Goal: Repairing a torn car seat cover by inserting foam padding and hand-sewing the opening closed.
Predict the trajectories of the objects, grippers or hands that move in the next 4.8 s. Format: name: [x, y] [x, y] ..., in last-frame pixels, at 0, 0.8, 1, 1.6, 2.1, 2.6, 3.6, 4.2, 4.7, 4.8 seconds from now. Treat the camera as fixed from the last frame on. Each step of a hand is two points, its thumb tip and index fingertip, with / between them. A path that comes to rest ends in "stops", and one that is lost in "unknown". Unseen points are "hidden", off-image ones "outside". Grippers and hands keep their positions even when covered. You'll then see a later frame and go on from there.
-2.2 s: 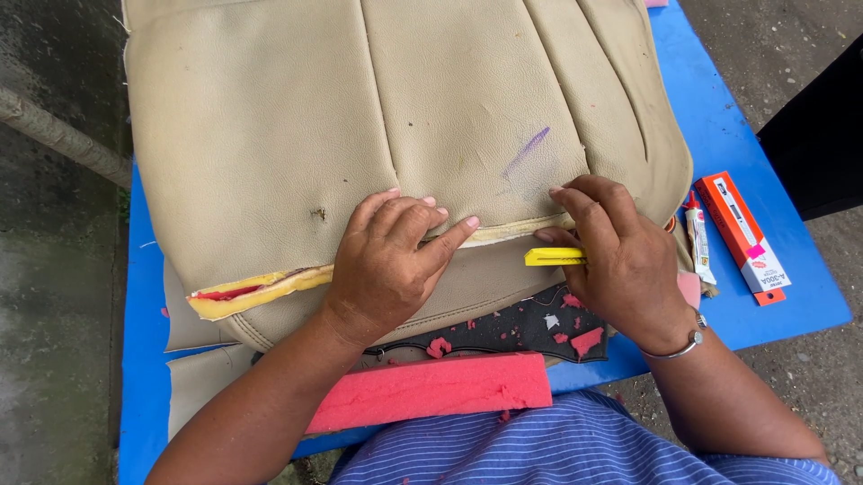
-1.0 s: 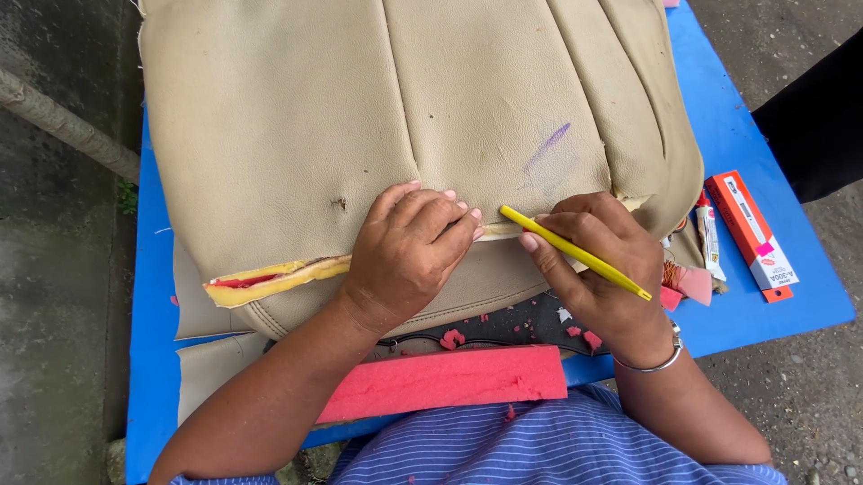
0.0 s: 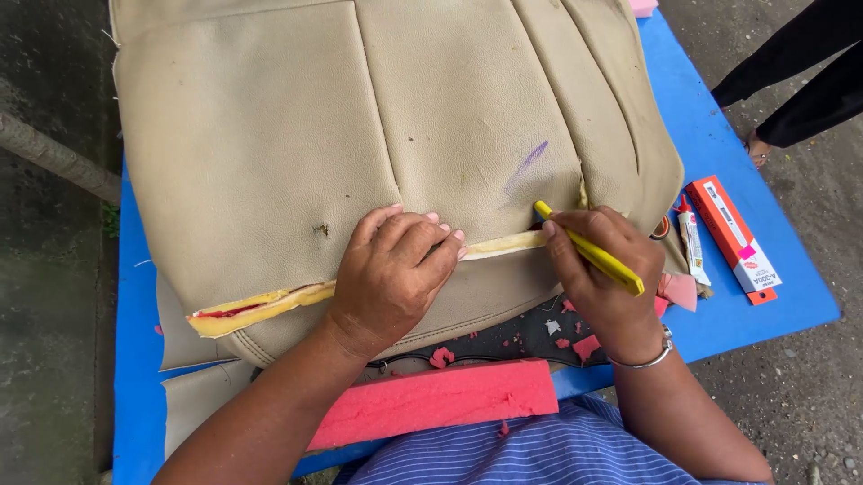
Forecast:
yellow utility knife: [588, 248] [527, 285] [603, 238] [532, 276] [498, 292] [537, 278] [536, 283] [534, 277] [553, 269] [548, 278]
left hand: [457, 245]/[458, 239] [455, 246]/[457, 240] [456, 244]/[457, 240] [436, 250]/[435, 239] [435, 250]/[423, 251] stops
right hand: [548, 221]/[550, 223] [483, 255]/[487, 259] [567, 210]/[568, 214] [487, 250]/[493, 248] [459, 271]/[458, 264] [500, 254]/[499, 250] [498, 261]/[497, 258] [503, 258]/[502, 255] [529, 257]/[532, 258] [519, 262]/[523, 257]

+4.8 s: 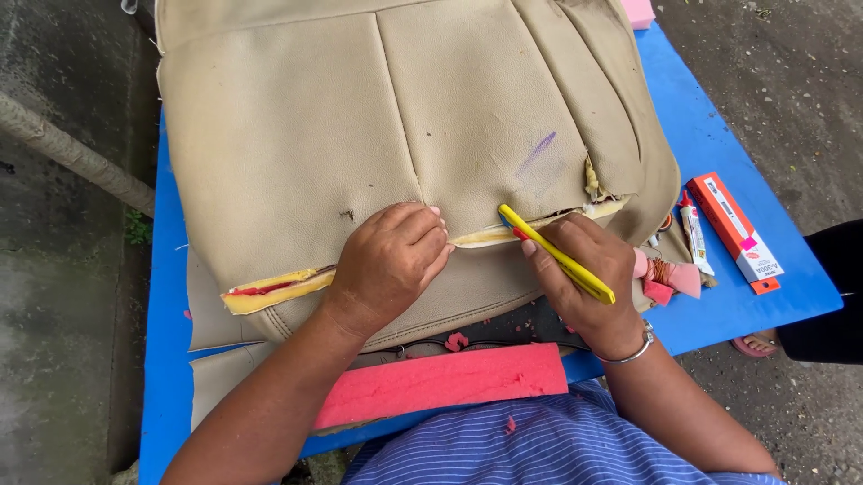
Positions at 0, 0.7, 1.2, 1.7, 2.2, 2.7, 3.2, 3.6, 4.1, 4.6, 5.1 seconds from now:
yellow utility knife: [557, 255] [615, 231] [670, 259] [583, 244] [589, 244] [577, 244] [539, 253] [528, 255] [427, 266] [400, 276] [396, 282]
left hand: [448, 236]/[443, 237] [447, 237]/[440, 237] [447, 238]/[441, 231] [453, 241]/[474, 215] [450, 242]/[474, 220] [444, 243]/[454, 217] [447, 236]/[438, 237] [440, 259]/[442, 235] [340, 247]/[351, 208] stops
right hand: [530, 239]/[533, 237] [590, 200]/[583, 197] [628, 224]/[620, 223] [548, 217]/[540, 216] [560, 216]/[555, 215] [544, 216]/[539, 211] [505, 226]/[503, 231] [495, 234]/[495, 236] [390, 252]/[381, 244] [371, 266]/[361, 261] [366, 274]/[354, 271]

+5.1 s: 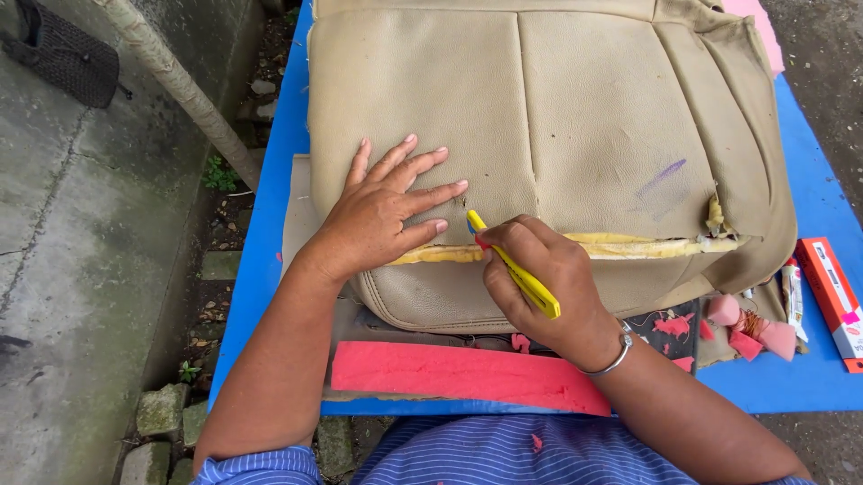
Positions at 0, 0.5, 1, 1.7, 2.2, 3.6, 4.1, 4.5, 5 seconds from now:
yellow utility knife: [514, 265] [401, 271] [406, 270] [569, 248] [602, 160] [647, 269] [624, 278] [735, 280] [695, 269]
beige car seat cover: [542, 145] [543, 144] [543, 144] [545, 145] [554, 147] [553, 140] stops
left hand: [443, 226]/[463, 193] [390, 214]/[390, 149] [389, 217]/[390, 147] [389, 218]/[391, 154] [541, 234]/[540, 154] [556, 232]/[553, 229] [555, 228]/[552, 228] [558, 227]/[560, 222] [611, 222]/[605, 226]
right hand: [486, 251]/[475, 246] [375, 266]/[376, 257] [383, 261]/[384, 254] [550, 231]/[548, 231] [575, 162]/[567, 159] [615, 239]/[605, 238] [592, 249]/[586, 249] [702, 251]/[695, 242] [673, 249]/[665, 238]

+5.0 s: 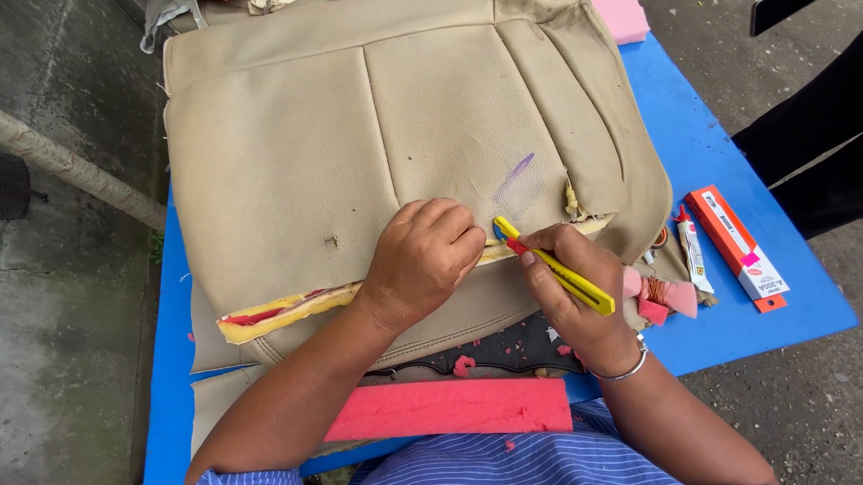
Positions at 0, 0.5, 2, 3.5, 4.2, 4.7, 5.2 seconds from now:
yellow utility knife: [554, 267] [570, 258] [670, 251] [634, 250] [599, 262] [586, 260] [575, 257]
left hand: [480, 235]/[472, 241] [475, 236]/[462, 250] [534, 207]/[539, 207] [540, 217]/[539, 218] [522, 211]/[510, 231] [501, 232]/[491, 221] [495, 216]/[482, 231]
right hand: [529, 252]/[523, 242] [549, 242]/[546, 236] [637, 236]/[628, 216] [608, 239]/[596, 226] [574, 248]/[565, 235] [557, 247]/[546, 232] [547, 244]/[540, 233]

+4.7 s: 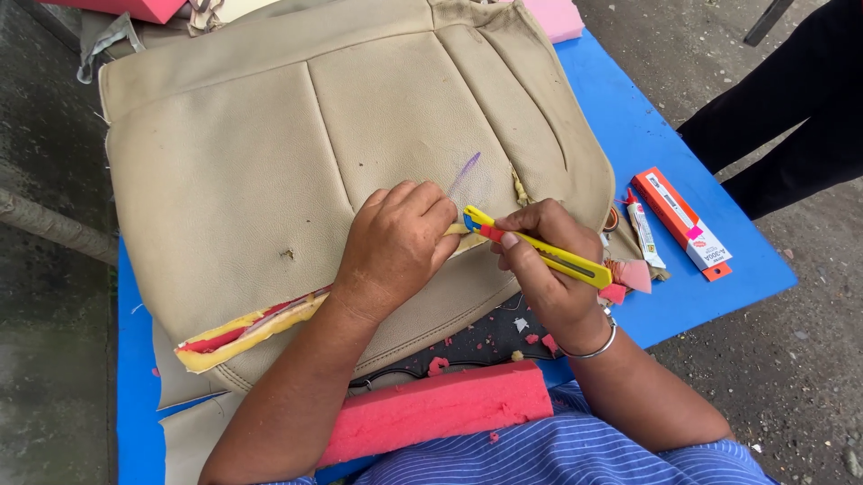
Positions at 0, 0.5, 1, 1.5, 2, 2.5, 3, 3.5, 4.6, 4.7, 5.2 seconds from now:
yellow utility knife: [538, 248] [529, 246] [524, 252] [511, 256] [512, 251] [495, 257] [541, 232] [468, 262] [443, 279] [461, 265] [490, 251]
left hand: [459, 230]/[448, 220] [451, 215]/[440, 231] [447, 235]/[433, 226] [438, 222]/[429, 236] [422, 241]/[414, 231] [425, 229]/[414, 239] [417, 250]/[408, 217] [405, 240]/[397, 246] [379, 248]/[372, 258] stops
right hand: [510, 238]/[499, 226] [502, 237]/[495, 227] [494, 241]/[482, 230] [487, 243]/[479, 235] [480, 240]/[470, 231] [468, 243]/[460, 237] [507, 223]/[499, 209] [440, 252]/[434, 249] [417, 270]/[411, 264] [435, 257]/[431, 253] [465, 241]/[459, 236]

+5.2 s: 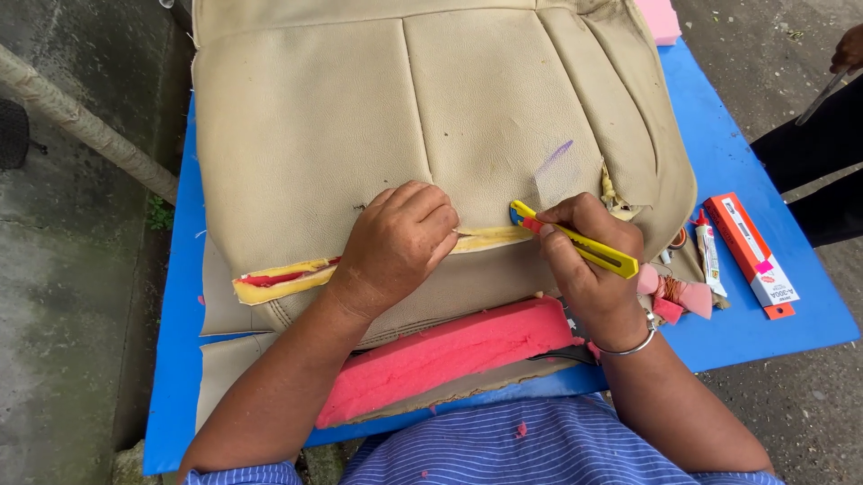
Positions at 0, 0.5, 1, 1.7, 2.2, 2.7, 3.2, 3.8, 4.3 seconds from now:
yellow utility knife: [573, 240] [524, 246] [599, 234] [443, 239] [460, 260] [492, 250] [386, 259] [411, 267] [377, 267]
left hand: [451, 219]/[446, 226] [451, 219]/[440, 224] [423, 234]/[416, 205] [383, 228]/[376, 218] [382, 228]/[381, 226] [357, 247]/[362, 213] [357, 248]/[347, 225] [357, 244]/[348, 236] [332, 287]/[314, 224]
right hand: [549, 225]/[542, 220] [498, 231]/[494, 228] [563, 224]/[554, 210] [412, 229]/[405, 227] [431, 246]/[425, 238] [461, 237]/[456, 235] [357, 254]/[355, 248] [392, 255]/[389, 251] [342, 258]/[331, 251]

